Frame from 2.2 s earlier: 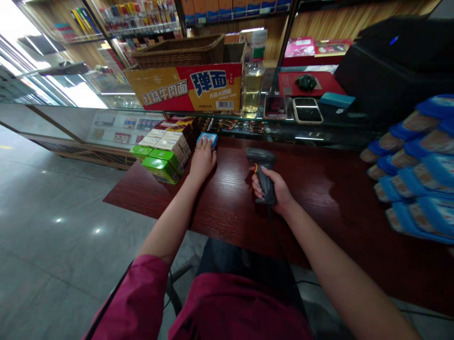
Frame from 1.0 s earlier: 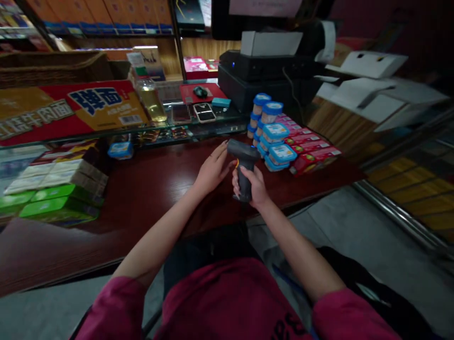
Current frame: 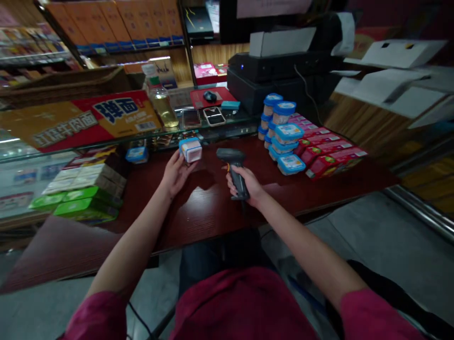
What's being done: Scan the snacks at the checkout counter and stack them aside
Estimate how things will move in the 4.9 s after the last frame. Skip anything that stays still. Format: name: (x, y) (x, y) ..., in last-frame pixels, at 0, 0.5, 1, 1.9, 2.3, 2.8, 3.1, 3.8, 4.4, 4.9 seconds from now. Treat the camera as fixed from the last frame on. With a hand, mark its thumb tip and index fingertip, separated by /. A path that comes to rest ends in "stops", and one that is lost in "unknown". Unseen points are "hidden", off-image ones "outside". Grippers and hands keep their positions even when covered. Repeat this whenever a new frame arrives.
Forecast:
black handheld barcode scanner: (235, 171) (190, 166) (190, 167) (190, 169) (189, 168) (188, 169) (189, 169) (289, 179) (319, 191) (215, 160)
square snack tub with light blue lid: (190, 150) (160, 158) (164, 159) (134, 155) (133, 150) stops
square snack tub with light blue lid: (290, 164) (290, 164) (290, 164) (290, 164) (290, 164) (290, 164) (290, 164) (290, 164) (277, 168) (173, 155)
left hand: (185, 153)/(188, 149) (147, 151)/(162, 153) (152, 152)/(164, 155) (144, 152)/(131, 155) (141, 148)/(132, 150) (137, 152)/(133, 147) (142, 158)/(126, 143) (266, 172)/(269, 153) (274, 172)/(281, 164) (164, 151)/(172, 152)
right hand: (230, 166)/(227, 169) (183, 160)/(183, 167) (183, 162)/(184, 169) (181, 165)/(184, 170) (180, 165)/(183, 170) (180, 166)/(183, 170) (182, 166)/(184, 170) (279, 179)/(279, 176) (312, 184)/(306, 184) (205, 156)/(208, 159)

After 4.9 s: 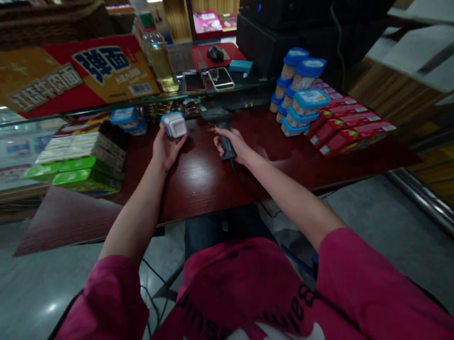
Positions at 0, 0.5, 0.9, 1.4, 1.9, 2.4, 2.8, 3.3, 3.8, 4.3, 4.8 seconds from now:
black handheld barcode scanner: (222, 131) (200, 137) (201, 136) (202, 134) (198, 133) (199, 133) (199, 133) (223, 128) (324, 152) (318, 155) (211, 134)
square snack tub with light blue lid: (174, 126) (165, 128) (168, 129) (119, 110) (122, 108) (113, 109) (117, 104) (113, 105) stops
square snack tub with light blue lid: (309, 102) (309, 102) (309, 102) (309, 102) (309, 102) (309, 102) (309, 102) (309, 102) (307, 102) (270, 96) (177, 132)
left hand: (164, 119)/(173, 122) (147, 116)/(167, 122) (152, 117)/(165, 121) (127, 104)/(114, 103) (129, 105)/(116, 101) (123, 110)/(118, 104) (123, 110)/(113, 95) (153, 111)/(137, 92) (299, 120)/(303, 97) (269, 99)/(265, 94) (166, 124)/(175, 125)
right hand: (212, 126)/(214, 130) (192, 129)/(190, 136) (191, 132)/(192, 138) (195, 131)/(194, 135) (191, 131)/(191, 136) (191, 131)/(191, 135) (191, 131)/(191, 136) (214, 127)/(214, 127) (314, 150)/(314, 144) (310, 150)/(306, 145) (202, 133)/(203, 133)

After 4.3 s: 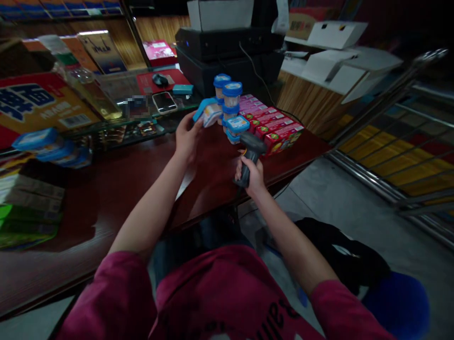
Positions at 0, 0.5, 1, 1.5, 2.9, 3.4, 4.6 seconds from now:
black handheld barcode scanner: (249, 158) (156, 154) (145, 161) (146, 161) (145, 165) (147, 163) (226, 148)
square snack tub with light blue lid: (208, 112) (119, 157) (115, 154) (115, 156) (63, 178) (57, 173) (63, 173)
square snack tub with light blue lid: (238, 126) (238, 126) (238, 126) (238, 126) (238, 126) (238, 126) (176, 134)
left hand: (202, 117)/(200, 113) (105, 152)/(118, 152) (97, 149)/(118, 148) (94, 150)/(114, 148) (79, 185)/(85, 169) (81, 177)/(75, 164) (169, 138)/(170, 132)
right hand: (240, 155)/(241, 150) (144, 155)/(149, 155) (134, 164)/(138, 163) (134, 166)/(138, 165) (135, 171)/(140, 169) (136, 167)/(141, 166) (219, 148)/(217, 146)

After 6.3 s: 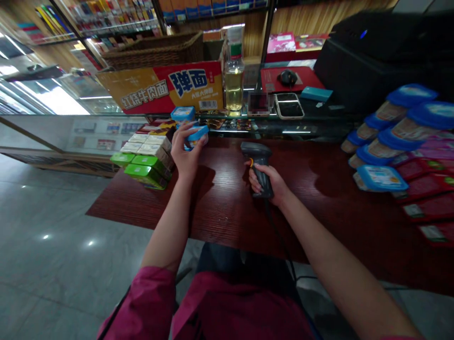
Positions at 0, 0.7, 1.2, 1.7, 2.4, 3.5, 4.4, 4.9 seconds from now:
black handheld barcode scanner: (260, 166) (257, 168) (253, 163) (295, 173) (413, 224) (265, 160) (262, 166) (260, 167)
square snack tub with light blue lid: (197, 135) (180, 137) (184, 138) stops
square snack tub with light blue lid: (379, 179) (379, 179) (379, 179) (379, 179) (362, 179) (219, 144) (221, 145) (166, 124)
left hand: (204, 137)/(196, 132) (190, 142)/(188, 137) (189, 145)/(188, 135) (239, 158)/(239, 140) (347, 186)/(376, 180) (216, 141)/(218, 142) (211, 140)/(223, 141) (179, 131)/(167, 122)
right hand: (253, 164)/(248, 164) (250, 166)/(246, 167) (246, 162)/(243, 161) (287, 170)/(284, 167) (406, 216)/(394, 211) (258, 156)/(254, 157) (256, 165)/(250, 164) (252, 167)/(249, 166)

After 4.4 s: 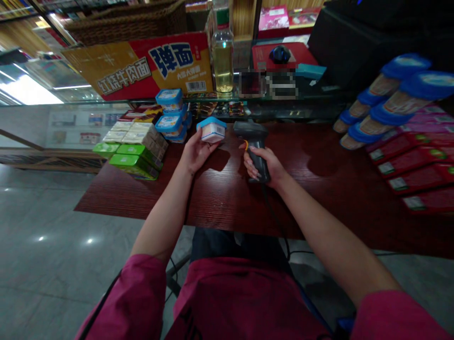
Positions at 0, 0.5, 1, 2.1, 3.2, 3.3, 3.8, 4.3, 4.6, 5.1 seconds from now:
black handheld barcode scanner: (255, 148) (254, 150) (249, 151) (367, 179) (305, 162) (282, 152) (257, 150) (257, 151) (256, 151) (248, 156)
square snack tub with light blue lid: (212, 130) (151, 108) (162, 113) stops
round snack cup with dark blue lid: (416, 94) (416, 94) (416, 94) (416, 94) (246, 120) (229, 128) (225, 130) (226, 131) (218, 129) (171, 153)
left hand: (202, 124)/(214, 126) (165, 115)/(152, 105) (170, 118)/(159, 109) (375, 119)/(401, 82) (235, 109)/(240, 107) (214, 117)/(223, 113) (221, 122)/(220, 116) (223, 124)/(219, 117) (221, 132)/(213, 125) (177, 161)/(167, 154)
right hand: (249, 147)/(243, 148) (245, 149)/(242, 150) (240, 151)/(239, 153) (361, 172)/(351, 167) (299, 155)/(288, 153) (274, 147)/(267, 147) (249, 147)/(246, 149) (248, 148)/(247, 150) (247, 150)/(244, 150) (239, 153)/(237, 153)

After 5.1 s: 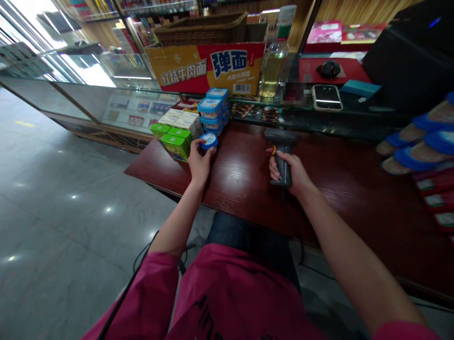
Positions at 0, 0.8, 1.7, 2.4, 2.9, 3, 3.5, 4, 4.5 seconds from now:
black handheld barcode scanner: (282, 156) (263, 159) (424, 202) (409, 192) (290, 157) (291, 156) (292, 157) (263, 160) (263, 159)
round snack cup with dark blue lid: (432, 147) (432, 147) (441, 147) (354, 130) (257, 130) (257, 128) (257, 130) (216, 121) (204, 124)
left hand: (212, 150)/(206, 142) (212, 162)/(214, 142) (403, 155)/(441, 128) (364, 125)/(352, 125) (258, 125)/(255, 121) (259, 123)/(256, 119) (260, 126)/(256, 118) (222, 129)/(210, 113) (209, 132)/(197, 116)
right hand: (275, 152)/(271, 152) (256, 157)/(253, 158) (421, 191)/(409, 190) (408, 186)/(387, 181) (284, 151)/(277, 153) (286, 152)/(278, 154) (285, 152)/(279, 155) (256, 152)/(252, 154) (258, 155)/(253, 155)

